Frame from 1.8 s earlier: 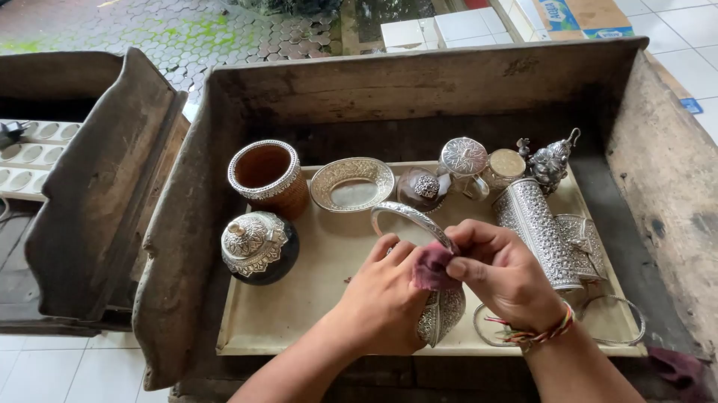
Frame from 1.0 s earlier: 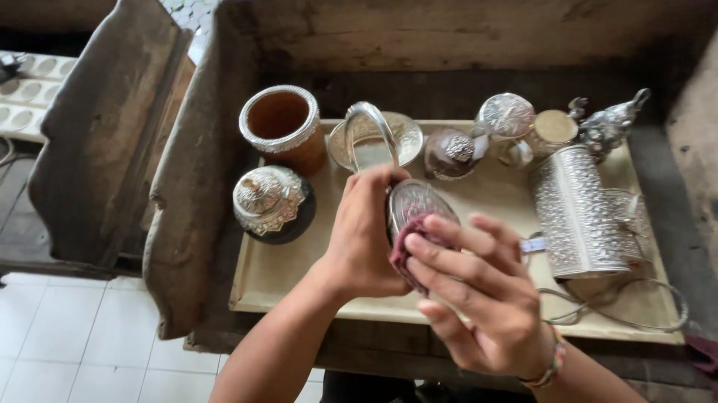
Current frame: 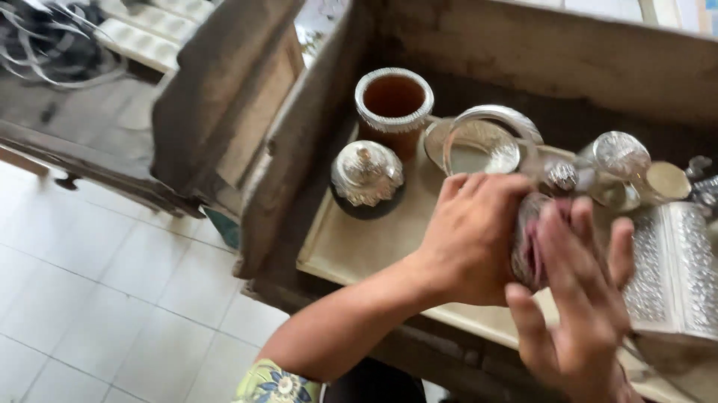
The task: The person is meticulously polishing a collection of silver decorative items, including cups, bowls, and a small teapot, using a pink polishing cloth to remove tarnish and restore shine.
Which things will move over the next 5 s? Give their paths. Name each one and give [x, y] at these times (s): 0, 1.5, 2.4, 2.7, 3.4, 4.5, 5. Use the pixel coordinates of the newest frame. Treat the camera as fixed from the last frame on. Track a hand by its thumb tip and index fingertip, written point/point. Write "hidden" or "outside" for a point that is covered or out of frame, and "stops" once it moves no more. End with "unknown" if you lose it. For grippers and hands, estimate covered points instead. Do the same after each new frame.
embossed silver oval purse with loop handle: [527, 237] [505, 227] [506, 231] [504, 229] [502, 205] [505, 228] [505, 224]
pink polishing cloth: [541, 241] [542, 223] [532, 207] [532, 209] [521, 223] [532, 204] [531, 195]
left hand: [533, 270]/[528, 188] [525, 263]/[512, 183] [518, 270]/[511, 180] [511, 264]/[511, 180] [512, 237]/[504, 169] [523, 257]/[506, 179] [527, 261]/[506, 174]
right hand: [518, 287]/[551, 230] [519, 284]/[542, 228] [510, 270]/[542, 208] [510, 267]/[542, 213] [501, 285]/[531, 228] [495, 273]/[550, 191] [498, 270]/[538, 198]

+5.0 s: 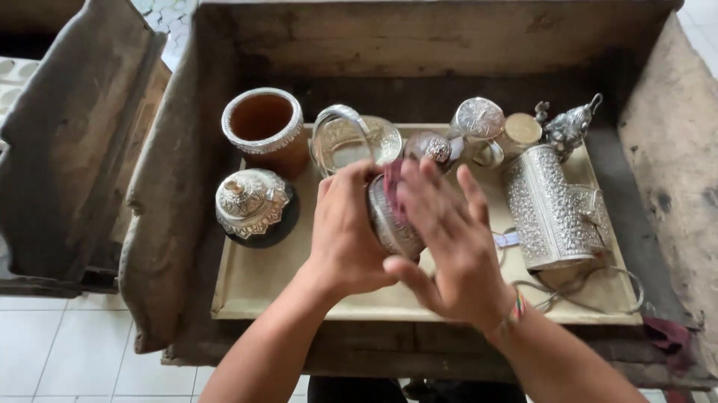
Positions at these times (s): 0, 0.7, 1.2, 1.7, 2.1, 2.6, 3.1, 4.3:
embossed silver oval purse with loop handle: [389, 218] [417, 246] [384, 215] [407, 248] [414, 256] [396, 222] [415, 247] [416, 264]
pink polishing cloth: [395, 188] [414, 214] [407, 228] [408, 221] [410, 215] [400, 238] [413, 217] [422, 249]
left hand: [418, 247]/[377, 171] [433, 274]/[413, 192] [418, 261]/[380, 172] [430, 281]/[410, 188] [436, 302]/[419, 194] [418, 262]/[396, 179] [432, 278]/[419, 192] [434, 309]/[427, 207]
right hand: [387, 266]/[402, 189] [391, 286]/[415, 203] [392, 307]/[408, 247] [402, 298]/[419, 213] [404, 318]/[421, 217] [405, 319]/[415, 239] [428, 278]/[420, 214] [422, 312]/[419, 239]

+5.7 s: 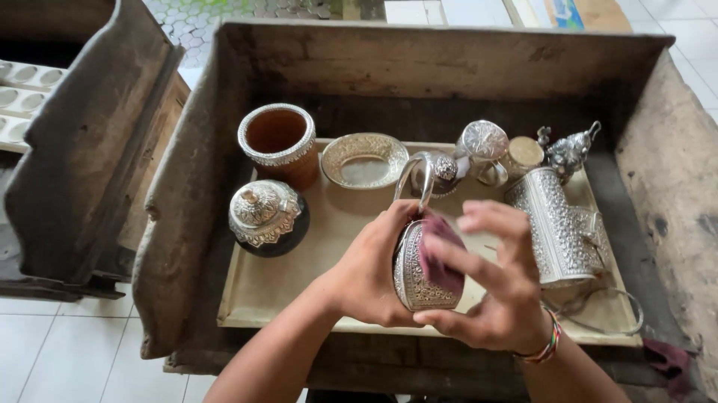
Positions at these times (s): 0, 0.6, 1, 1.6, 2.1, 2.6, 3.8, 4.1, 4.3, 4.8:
embossed silver oval purse with loop handle: [422, 266] [417, 263] [413, 244] [418, 235] [429, 221] [435, 252] [437, 286] [429, 272] [444, 299] [442, 283]
pink polishing cloth: [440, 252] [438, 284] [424, 281] [427, 285] [447, 258] [454, 260] [443, 379] [431, 359] [442, 393] [444, 369]
left hand: [433, 313]/[427, 215] [442, 315]/[436, 225] [430, 301]/[421, 218] [438, 292]/[428, 202] [457, 277]/[440, 190] [459, 295]/[448, 208] [463, 327]/[434, 244] [461, 319]/[431, 247] [460, 327]/[438, 260] [449, 301]/[439, 253]
right hand: [420, 323]/[433, 247] [415, 324]/[432, 265] [416, 313]/[412, 267] [412, 306]/[419, 253] [440, 306]/[443, 227] [455, 297]/[443, 235] [426, 399]/[434, 360] [410, 387]/[436, 339] outside/[452, 373] [422, 396]/[454, 342]

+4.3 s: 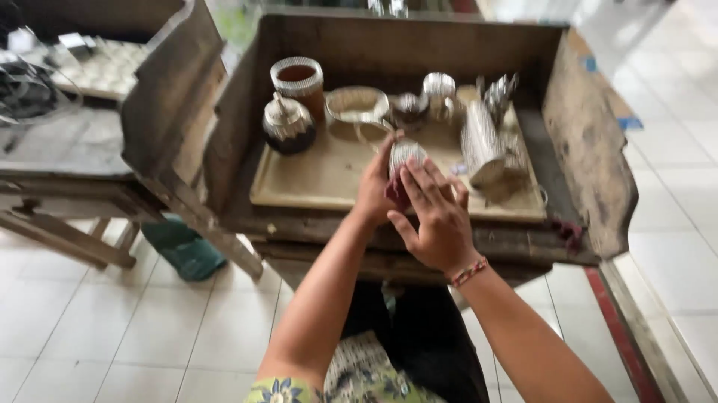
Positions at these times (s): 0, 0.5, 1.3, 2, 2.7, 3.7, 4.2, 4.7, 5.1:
embossed silver oval purse with loop handle: [404, 160] [404, 156] [402, 160] [407, 162] [407, 186] [406, 167] [407, 181] [408, 183] [406, 170]
pink polishing cloth: [396, 190] [398, 182] [397, 189] [410, 177] [413, 162] [410, 185] [422, 161] [415, 154] [406, 186]
left hand: [416, 182]/[399, 130] [410, 171]/[401, 132] [420, 189]/[405, 134] [426, 208]/[409, 143] [436, 215]/[414, 149] [424, 208]/[406, 137] [417, 206]/[414, 150] stops
right hand: [386, 214]/[400, 172] [386, 204]/[404, 161] [385, 203]/[400, 166] [409, 180]/[417, 162] [402, 162]/[403, 151] [403, 193]/[415, 144] [403, 167]/[406, 154] [406, 151]/[414, 160] [392, 192]/[411, 157]

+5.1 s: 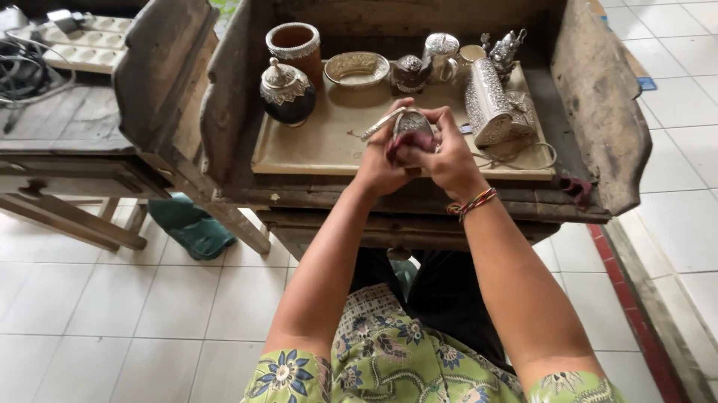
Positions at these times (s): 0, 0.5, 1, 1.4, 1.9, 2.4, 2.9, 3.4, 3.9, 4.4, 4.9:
embossed silver oval purse with loop handle: [412, 129] [408, 137] [413, 145] [409, 147] [414, 131] [413, 136] [411, 144] [414, 144] [410, 145] [414, 132] [413, 134]
pink polishing cloth: [412, 144] [427, 147] [424, 118] [415, 117] [413, 144] [419, 153] [433, 130] [422, 124] [411, 131] [409, 147] [412, 156]
right hand: [397, 152]/[416, 115] [419, 158]/[419, 111] [406, 121]/[412, 114] [405, 118]/[418, 117] [395, 146]/[417, 117] [404, 163]/[418, 110] [420, 128]/[416, 118] [417, 108]/[415, 116] [398, 114]/[407, 114] [396, 131]/[412, 117] [400, 140]/[418, 110]

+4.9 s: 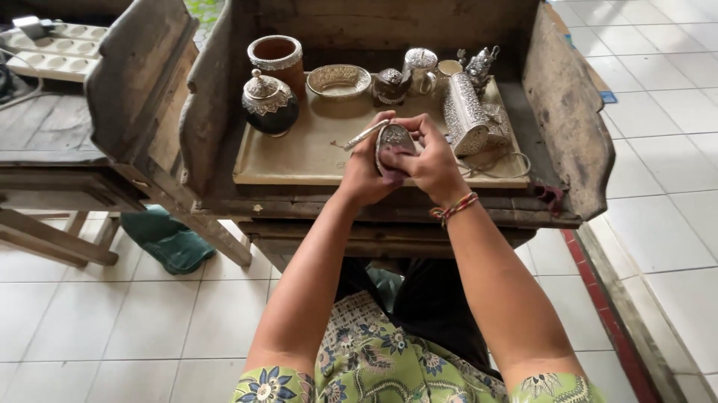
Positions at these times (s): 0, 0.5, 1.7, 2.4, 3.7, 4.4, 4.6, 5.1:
pink polishing cloth: [394, 165] [402, 163] [408, 145] [408, 147] [405, 145] [402, 163] [394, 155] [397, 160]
right hand: [382, 149]/[398, 120] [388, 158]/[395, 119] [399, 127]/[395, 125] [402, 131]/[394, 122] [396, 124]/[396, 126] [390, 153]/[400, 119] [384, 136]/[398, 124] [384, 147]/[397, 120]

